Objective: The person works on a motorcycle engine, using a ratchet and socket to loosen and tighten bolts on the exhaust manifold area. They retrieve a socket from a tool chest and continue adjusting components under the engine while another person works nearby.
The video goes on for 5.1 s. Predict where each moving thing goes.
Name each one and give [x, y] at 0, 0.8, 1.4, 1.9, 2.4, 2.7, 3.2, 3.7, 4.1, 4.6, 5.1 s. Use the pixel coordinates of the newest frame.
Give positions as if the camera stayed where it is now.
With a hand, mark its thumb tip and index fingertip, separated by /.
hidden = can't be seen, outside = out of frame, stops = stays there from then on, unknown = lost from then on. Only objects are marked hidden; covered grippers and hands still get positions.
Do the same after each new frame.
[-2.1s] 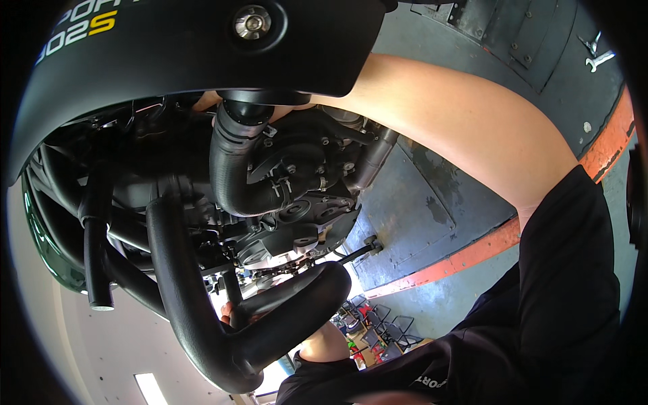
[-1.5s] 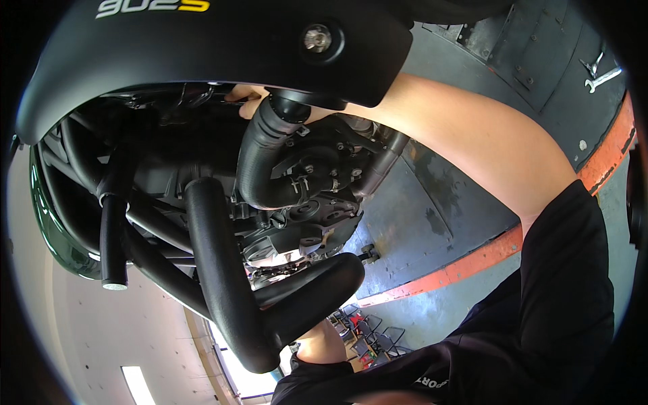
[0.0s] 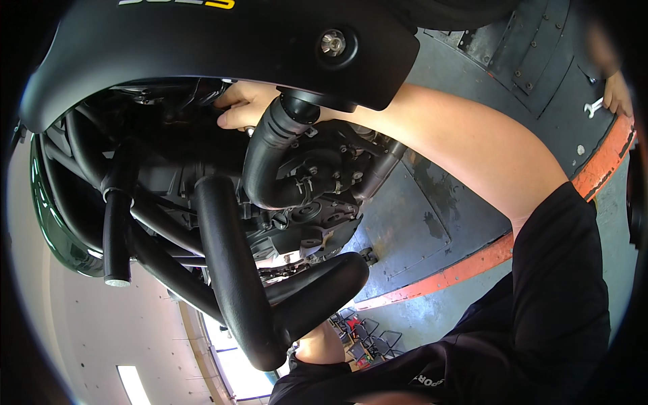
silver combination wrench: hidden [232, 122] [239, 111] [251, 107] [268, 86] [294, 98] [523, 173] hidden hidden hidden [498, 159]
black-handled ratchet with socket: hidden hidden [277, 311] [267, 319] [262, 319] [262, 319] [272, 308] [266, 306] [269, 302] [273, 304] [272, 315]
left hand: [251, 310]/[237, 292] [250, 306]/[234, 290] [267, 309]/[251, 298] [273, 305]/[250, 302] [270, 305]/[249, 298] [265, 304]/[247, 296] [263, 292]/[246, 279] [258, 290]/[244, 278] [265, 287]/[246, 276] [267, 288]/[252, 274] [266, 298]/[256, 282]
right hand: [223, 121]/[221, 103] [242, 126]/[227, 100] [236, 126]/[235, 104] [246, 122]/[246, 99] [274, 93]/[265, 80] [328, 110]/[305, 93] [533, 218]/[543, 141] unknown

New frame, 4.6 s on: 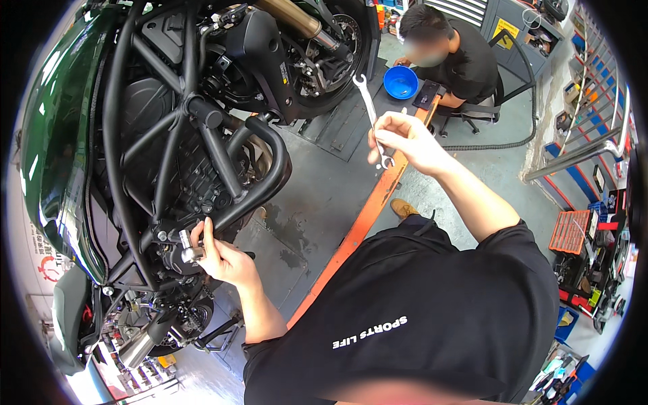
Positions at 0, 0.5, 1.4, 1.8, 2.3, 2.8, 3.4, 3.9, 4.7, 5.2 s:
silver combination wrench: [373, 119] [326, 153] hidden hidden hidden hidden hidden [202, 138] [207, 138] [207, 135]
black-handled ratchet with socket: [215, 254] [214, 266] [231, 266] [232, 274] hidden hidden hidden [214, 272] stops
left hand: [209, 240]/[206, 218] [205, 256]/[201, 235] [196, 259]/[192, 245] [190, 268]/[177, 257] [195, 263]/[174, 255] [193, 261]/[168, 255] [196, 260]/[188, 246] [203, 267]/[188, 252] [215, 261]/[206, 242] [212, 265]/[202, 244]
right hand: [379, 135]/[373, 134] [335, 158]/[324, 153] [224, 141]/[210, 132] [208, 140]/[200, 128] [197, 137]/[189, 125] [206, 124]/[195, 113] [205, 135]/[189, 124] [203, 142]/[190, 127] [209, 142]/[196, 129] [210, 138]/[196, 129]

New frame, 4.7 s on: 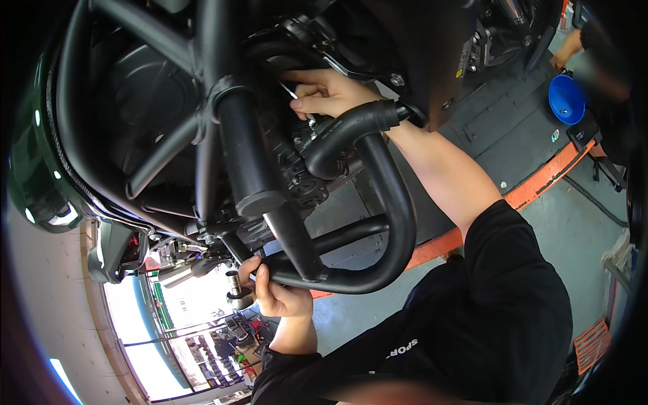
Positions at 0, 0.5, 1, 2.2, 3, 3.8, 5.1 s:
silver combination wrench: [294, 96] [293, 94] [301, 87] [295, 112] [307, 84] [323, 90] [402, 205]
black-handled ratchet with socket: [266, 297] [264, 295] [265, 296] [269, 288] [267, 288] [272, 284] [276, 278]
left hand: [269, 279]/[262, 264] [266, 280]/[257, 262] [266, 280]/[259, 264] [258, 279]/[242, 262] [257, 281]/[243, 264] [259, 276]/[248, 258] [237, 286]/[206, 280]
right hand: [295, 107]/[280, 78] [296, 103]/[279, 80] [302, 96]/[289, 79] [282, 102]/[272, 82] [298, 90]/[283, 81] [355, 108]/[338, 94] [412, 219]/[406, 202]

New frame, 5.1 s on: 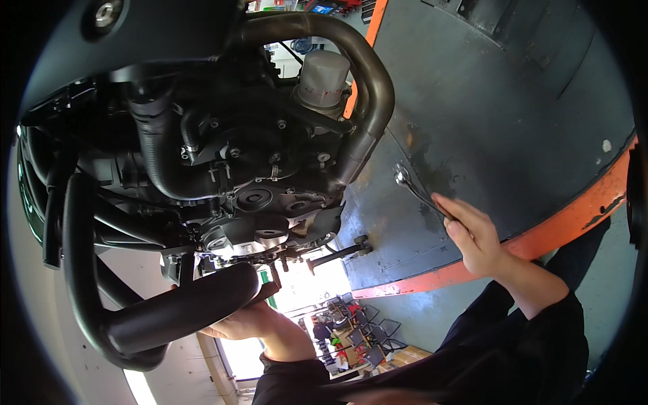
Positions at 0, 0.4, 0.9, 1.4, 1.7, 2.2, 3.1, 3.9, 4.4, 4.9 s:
silver combination wrench: [430, 204] [409, 279] [404, 304] [403, 298] [407, 299] [412, 300] [470, 303] [513, 259] [526, 255] [530, 251]
black-handled ratchet with socket: [248, 302] [244, 303] [237, 299] [238, 297] [238, 297] [251, 291] [226, 316] [229, 309] [412, 306] [439, 293]
left hand: [188, 307]/[171, 299] [204, 307]/[177, 303] [201, 304]/[173, 300] [199, 306]/[174, 300] [201, 307]/[175, 300] [204, 309]/[177, 316] [224, 298]/[206, 283] [229, 292]/[209, 277] [424, 296]/[438, 290] [453, 276]/[465, 271]
right hand: [450, 226]/[437, 197] [423, 291]/[414, 272] [418, 313]/[408, 299] [420, 309]/[411, 295] [422, 309]/[412, 296] [424, 312]/[414, 297] [471, 322]/[471, 293] [515, 265]/[512, 267] [531, 262]/[528, 260] [533, 264]/[530, 260]

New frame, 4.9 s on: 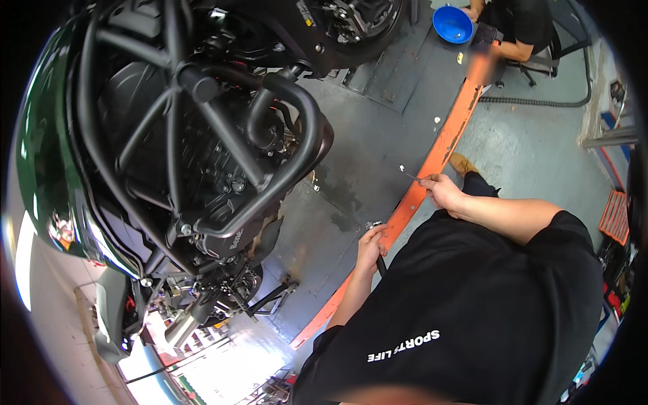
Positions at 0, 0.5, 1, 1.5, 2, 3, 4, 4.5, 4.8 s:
silver combination wrench: [417, 179] [419, 179] [383, 159] [342, 121] [315, 104] [381, 161] [234, 98] [227, 93] [225, 93]
black-handled ratchet with socket: [377, 251] [372, 247] [365, 265] [364, 261] [367, 262] [366, 265] [369, 286] [376, 288] [376, 288]
left hand: [380, 233]/[386, 226] [377, 233]/[385, 227] [368, 249]/[374, 243] [367, 246]/[372, 238] [371, 249]/[374, 240] [369, 254]/[376, 248] [372, 272]/[378, 266] [379, 275]/[384, 269] unknown
right hand: [423, 181]/[421, 186] [425, 181]/[424, 186] [392, 163]/[390, 169] [354, 126]/[349, 134] [327, 104]/[326, 114] [388, 166]/[384, 169] [260, 103]/[246, 98] [248, 98]/[237, 93] [242, 96]/[234, 95]

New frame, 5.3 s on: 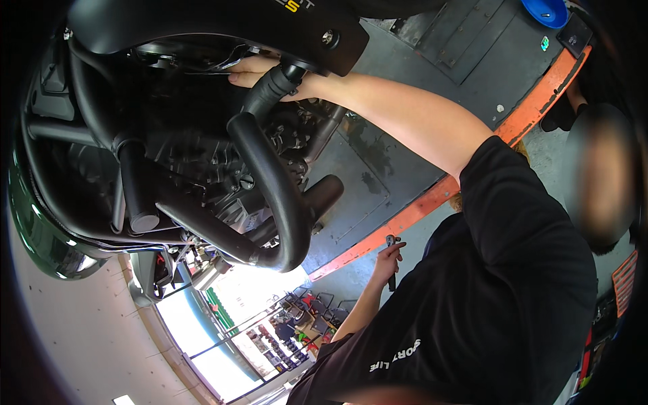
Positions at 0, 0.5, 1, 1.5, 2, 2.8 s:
silver combination wrench: [217, 74] [218, 89] [224, 85] [276, 73] [470, 173] [528, 180]
black-handled ratchet with socket: [391, 262] [390, 262] [391, 257] [393, 252] [401, 228] [417, 185]
left hand: [397, 250]/[404, 244] [397, 250]/[404, 244] [396, 245]/[404, 240] [399, 242]/[406, 237] [409, 218]/[417, 213] [421, 185]/[427, 178]
right hand: [235, 82]/[228, 70] [223, 99]/[206, 80] [227, 95]/[212, 77] [310, 85]/[292, 74] [482, 188]/[477, 175] [529, 185]/[529, 188]

